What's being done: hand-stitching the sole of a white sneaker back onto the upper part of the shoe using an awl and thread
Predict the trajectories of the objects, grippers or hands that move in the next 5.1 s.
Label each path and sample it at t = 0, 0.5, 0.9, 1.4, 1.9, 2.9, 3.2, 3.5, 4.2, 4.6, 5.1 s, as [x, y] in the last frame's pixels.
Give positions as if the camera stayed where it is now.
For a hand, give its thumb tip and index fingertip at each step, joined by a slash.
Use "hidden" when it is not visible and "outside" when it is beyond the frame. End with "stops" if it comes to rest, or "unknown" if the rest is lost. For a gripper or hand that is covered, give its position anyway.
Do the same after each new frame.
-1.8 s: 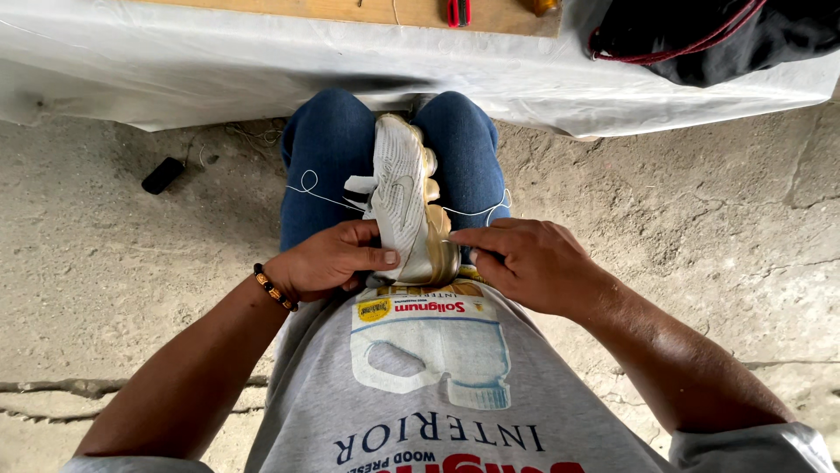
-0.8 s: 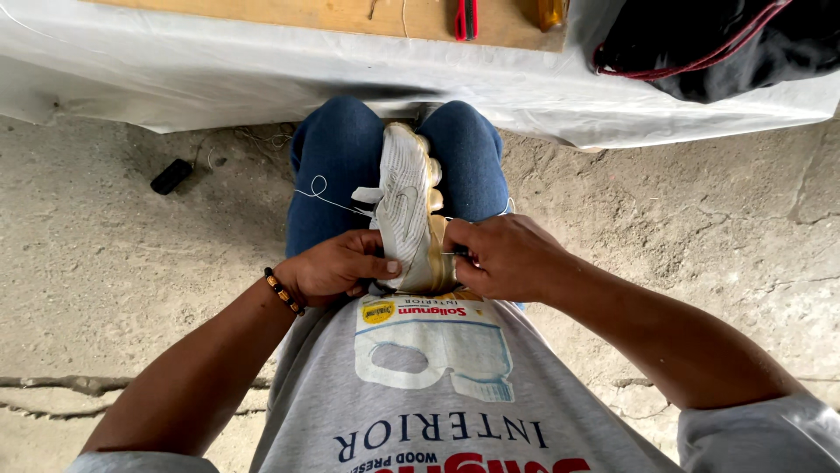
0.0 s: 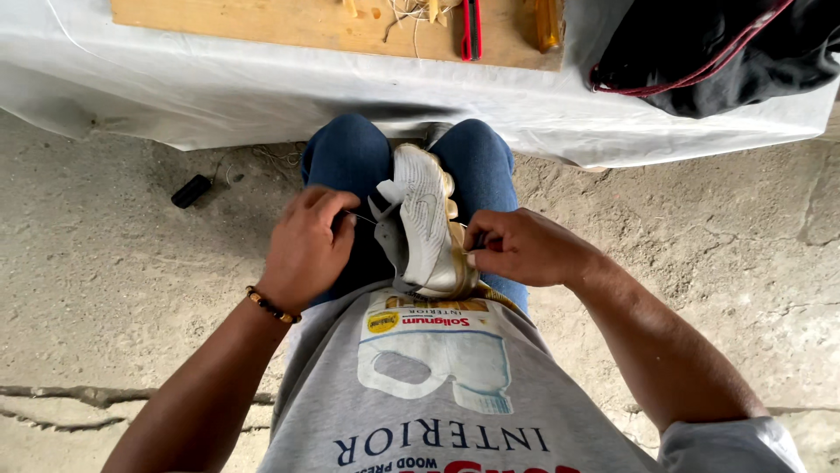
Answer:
white sneaker with tan sole: [425, 221] [425, 221] [425, 220] [425, 220] [424, 221] [422, 219] [399, 221] [420, 220] stops
stitching awl with dark red handle: [480, 244] [486, 244] [484, 247] [482, 250] [481, 252] [550, 242] [529, 245] [495, 240] [478, 249] [480, 255] [501, 290]
white stitching thread: [364, 218] [371, 234] [324, 213] [334, 217] [338, 217] [486, 237] [466, 231] [463, 223] [464, 226] [468, 229] [478, 224]
left hand: [350, 216]/[357, 201] [331, 226]/[336, 226] [410, 236]/[430, 235] [421, 248]/[438, 241] [416, 259]/[443, 254] [406, 253]/[388, 257] [351, 234]/[332, 246] [395, 253]/[379, 257] [368, 241]/[368, 228] [397, 255]/[377, 254] [349, 225]/[336, 241]
right hand: [470, 262]/[470, 252] [469, 259]/[466, 247] [471, 258]/[472, 247] [468, 258]/[468, 247] [463, 266]/[478, 250] [557, 212]/[544, 217] [531, 214]/[513, 220] [461, 254]/[477, 237] [441, 266]/[467, 240] [444, 270]/[468, 245] [474, 299]/[491, 290]

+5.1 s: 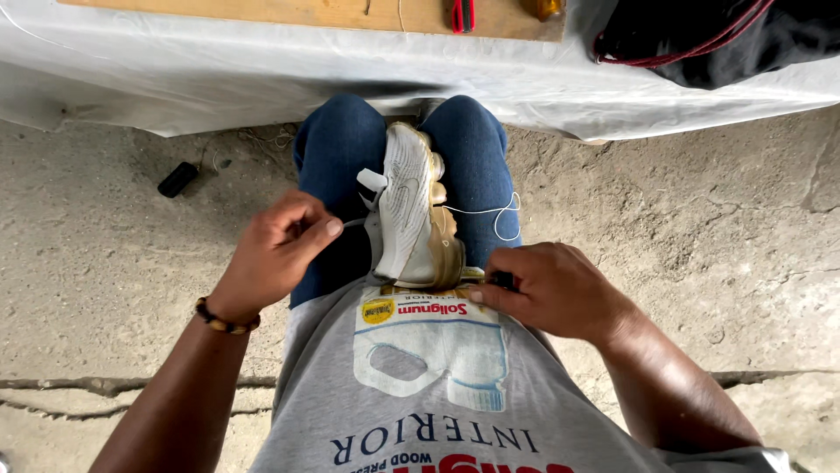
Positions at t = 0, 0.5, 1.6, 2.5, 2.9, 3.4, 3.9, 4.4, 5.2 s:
stitching awl with dark red handle: [500, 280] [473, 243] [480, 250] [471, 251] [467, 251] [470, 247] [466, 246] [486, 245] [467, 251]
white stitching thread: [475, 212] [460, 212] [458, 202] stops
left hand: [338, 218]/[325, 236] [350, 235]/[324, 223] [424, 255]/[413, 260] [424, 255]/[420, 257] [417, 263]/[417, 262] [413, 264]/[416, 259] [417, 260]/[422, 256] [425, 252]/[427, 242] [422, 260]/[423, 247]
right hand: [473, 291]/[490, 280] [434, 269]/[456, 236] [454, 267]/[462, 253] [477, 251]/[456, 234] [476, 249]/[455, 238] [478, 250]/[462, 246] [472, 246]/[451, 238] [459, 260]/[463, 234] [469, 255]/[450, 236]

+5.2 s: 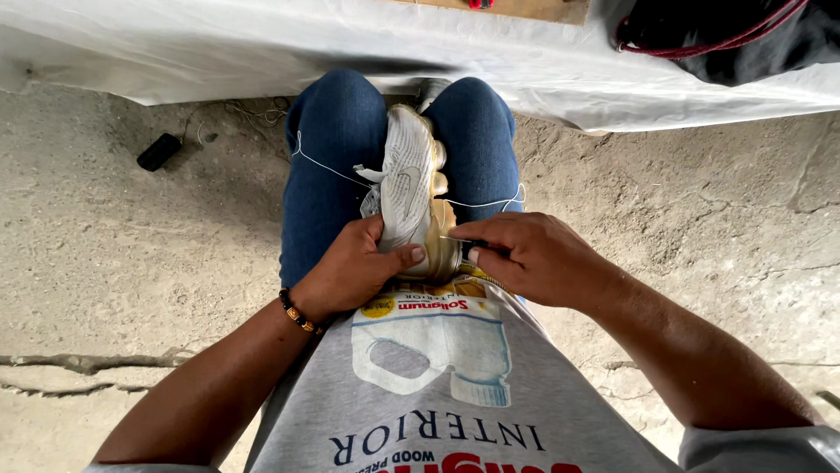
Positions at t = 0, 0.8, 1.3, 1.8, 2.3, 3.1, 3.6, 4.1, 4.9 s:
stitching awl with dark red handle: [472, 246] [469, 241] [467, 237] [470, 238] [470, 241] [490, 229] [477, 228] [483, 236] [547, 259]
white stitching thread: [478, 204] [478, 204] [478, 204] [478, 204] [478, 204] [329, 171] [321, 192] [326, 192] [493, 223]
left hand: [425, 253]/[424, 239] [425, 252]/[424, 244] [423, 252]/[423, 247] [421, 251]/[421, 248] [419, 253]/[418, 248] [396, 226]/[407, 195] [380, 243]/[391, 237] [411, 247]/[434, 236] [415, 252]/[413, 229]
right hand: [475, 250]/[455, 229] [466, 241]/[461, 246] [474, 231]/[458, 237] [478, 240]/[458, 234] [459, 247]/[451, 243] [472, 244]/[476, 224] [468, 237]/[472, 224] [465, 251]/[473, 231] [548, 233]/[536, 230]

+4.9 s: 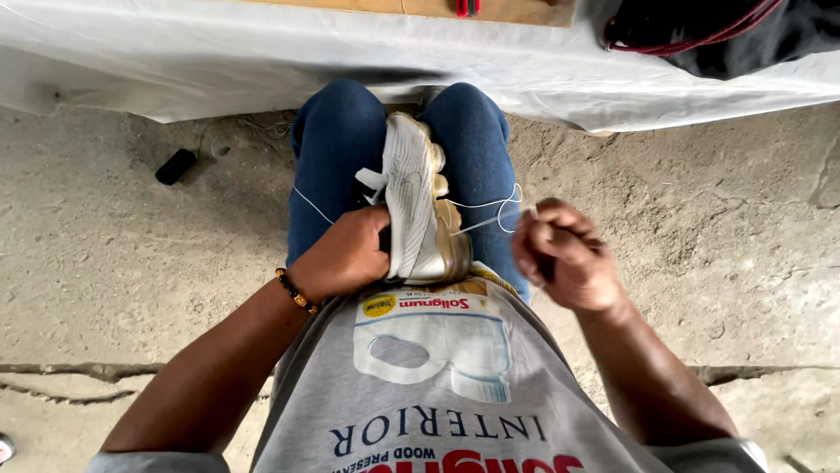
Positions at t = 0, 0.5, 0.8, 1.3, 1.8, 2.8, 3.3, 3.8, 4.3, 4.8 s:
stitching awl with dark red handle: [543, 256] [479, 241] [489, 232] [487, 227] [673, 221] [483, 239] [477, 243] [573, 211] [486, 254] [478, 251]
white stitching thread: [483, 221] [330, 197] [333, 198] [463, 216] [482, 216] [454, 232] [453, 237] [481, 218] [482, 209] [482, 209]
left hand: [414, 253]/[413, 232] [281, 181]/[257, 198] [301, 189]/[289, 171] [342, 207]/[340, 205] [329, 200]/[327, 207] [381, 241]/[366, 231] [327, 209]/[288, 214] [353, 240]/[350, 222] [414, 263]/[412, 264] [418, 267]/[421, 266]
right hand: [543, 231]/[531, 228] [447, 260]/[470, 231] [473, 240]/[473, 224] [474, 234]/[468, 216] [707, 196]/[649, 177] [436, 247]/[474, 238] [435, 248]/[468, 241] [544, 199]/[533, 187] [484, 260]/[466, 237] [489, 252]/[462, 242]

